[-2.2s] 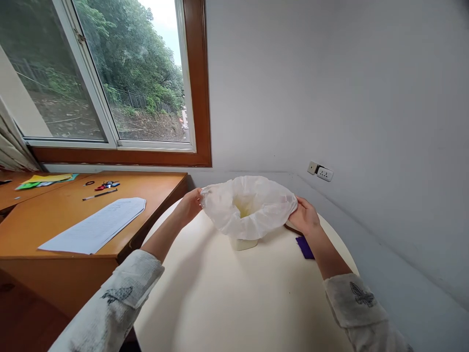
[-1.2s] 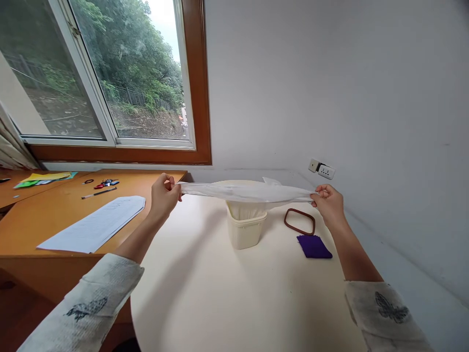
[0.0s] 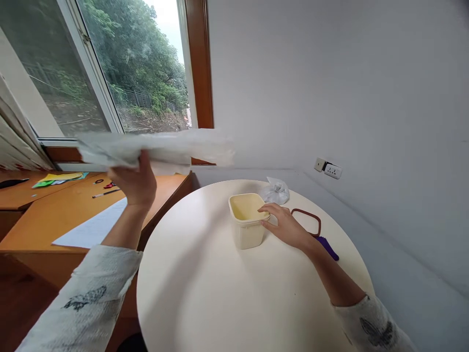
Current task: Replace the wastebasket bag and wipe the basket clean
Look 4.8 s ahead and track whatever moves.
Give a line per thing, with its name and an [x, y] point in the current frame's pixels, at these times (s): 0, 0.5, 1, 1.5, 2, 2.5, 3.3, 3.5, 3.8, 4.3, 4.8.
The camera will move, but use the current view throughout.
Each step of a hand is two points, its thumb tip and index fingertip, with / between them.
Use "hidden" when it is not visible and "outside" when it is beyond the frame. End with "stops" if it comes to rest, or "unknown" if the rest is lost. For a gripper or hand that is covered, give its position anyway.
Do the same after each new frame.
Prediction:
empty white plastic bag: [150, 149] [196, 208] [199, 215] [192, 221] [188, 229] stops
white plastic bag with paper scraps: [275, 192] [275, 192] [275, 192] [275, 192] [275, 192] [265, 182] [259, 184] [260, 196] [260, 211] [260, 210] [251, 214]
small cream wastebasket: [248, 221] [248, 221] [248, 221] [248, 221] [248, 221] [248, 221] [243, 212] [240, 209] [239, 207] [235, 200] [235, 200]
left hand: [149, 155]/[134, 151] [186, 228]/[194, 221] [205, 204]/[202, 192] [198, 243]/[201, 229] [220, 211]/[222, 214] [239, 240]/[246, 236] [249, 245]/[250, 224] [246, 243]/[245, 220] [246, 242]/[246, 222] [254, 248]/[258, 229] [252, 247]/[253, 241]
right hand: [263, 221]/[258, 213] [264, 224]/[258, 218] [264, 224]/[257, 219] [259, 220]/[256, 217] [278, 201]/[274, 197] [272, 192]/[278, 182] [272, 187]/[274, 183] [277, 195]/[280, 190] [274, 222]/[276, 213] [269, 244]/[259, 240] [267, 243]/[258, 246]

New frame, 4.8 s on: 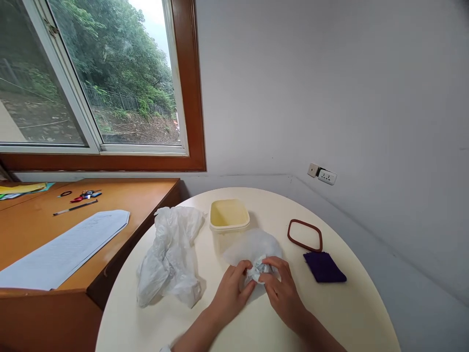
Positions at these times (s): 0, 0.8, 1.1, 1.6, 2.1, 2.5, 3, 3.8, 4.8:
white plastic bag with paper scraps: [254, 260] [256, 279] [257, 283] [258, 281] [258, 282] [253, 282] [257, 279] stops
left hand: [251, 282]/[253, 273] [258, 287]/[255, 292] [262, 285]/[256, 295] [250, 266]/[246, 287] [248, 266]/[246, 288] [255, 267]/[248, 280] [246, 268]/[244, 260] [237, 274]/[245, 266] [243, 207]/[255, 185]
right hand: [270, 277]/[260, 282] [276, 283]/[266, 278] [277, 285]/[265, 280] [277, 287]/[269, 273] [277, 274]/[273, 262] [271, 290]/[270, 286] [279, 264]/[281, 257] [286, 268]/[277, 253] [275, 218]/[272, 215]

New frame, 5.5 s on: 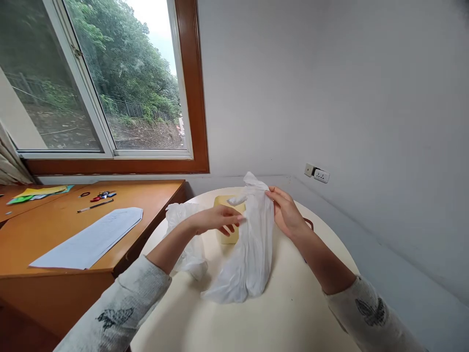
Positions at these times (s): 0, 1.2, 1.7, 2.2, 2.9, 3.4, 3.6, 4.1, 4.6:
white plastic bag with paper scraps: [248, 244] [254, 232] [259, 240] [263, 259] [251, 258] [265, 239] [265, 244] [265, 262] [264, 262]
left hand: [245, 219]/[242, 224] [223, 218]/[216, 222] unknown
right hand: [267, 191]/[266, 195] [303, 192]/[304, 193] [293, 210]/[290, 195] [291, 233]/[283, 232] [258, 271]/[246, 241] [280, 216]/[275, 214] [288, 215]/[284, 219] [292, 273]/[284, 255] unknown

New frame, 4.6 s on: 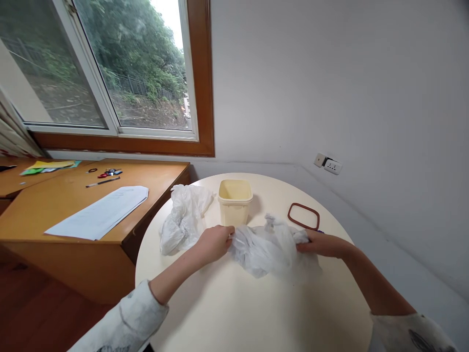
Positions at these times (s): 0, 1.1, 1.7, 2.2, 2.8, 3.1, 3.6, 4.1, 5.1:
white plastic bag with paper scraps: [270, 248] [240, 164] [239, 178] [237, 185] [236, 184] [237, 181] [241, 177] [253, 184] [255, 191]
small cream wastebasket: [235, 202] [235, 202] [235, 202] [235, 202] [235, 202] [235, 202] [235, 202] [246, 222] [248, 224]
left hand: [227, 239]/[229, 244] [228, 175]/[227, 176] [225, 184]/[229, 180] [225, 194]/[228, 195] [227, 196]/[229, 197] [228, 194]/[232, 193] [225, 194]/[230, 186] [238, 199]/[242, 194] [214, 177]/[220, 166]

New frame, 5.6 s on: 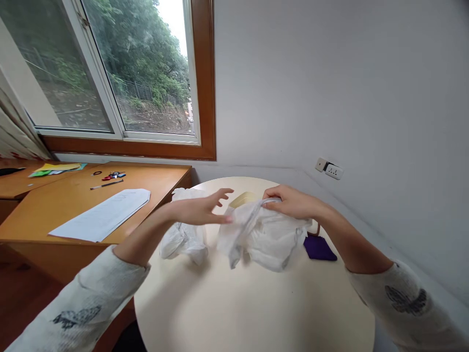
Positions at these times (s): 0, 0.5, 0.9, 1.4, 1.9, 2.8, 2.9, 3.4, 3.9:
white plastic bag with paper scraps: [264, 233] [261, 230] [256, 230] [258, 219] [258, 199] [253, 207] [253, 207] [255, 211] [254, 223]
left hand: [228, 222]/[236, 193] [228, 198]/[228, 203] [223, 194]/[221, 192] [235, 204]/[230, 199] [235, 181]/[232, 184] [225, 194]/[227, 190] [229, 192]/[231, 183] [238, 214]/[241, 212] [226, 241]/[227, 246]
right hand: [265, 204]/[270, 211] [271, 190]/[270, 200] [277, 206]/[283, 211] [282, 185]/[279, 187] [278, 182]/[277, 182] [276, 205]/[275, 202] [280, 197]/[278, 192] [276, 219]/[268, 214] [284, 247]/[282, 252]

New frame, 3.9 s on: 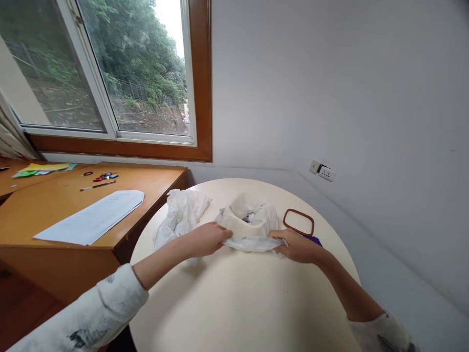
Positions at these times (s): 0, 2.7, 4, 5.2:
white plastic bag with paper scraps: [250, 224] [246, 226] [249, 228] [241, 231]
left hand: [221, 242]/[223, 247] [229, 217]/[229, 213] [231, 221]/[238, 223] [221, 218]/[226, 223]
right hand: [279, 247]/[277, 252] [264, 226]/[259, 218] [261, 224]/[253, 223] [257, 228]/[257, 218]

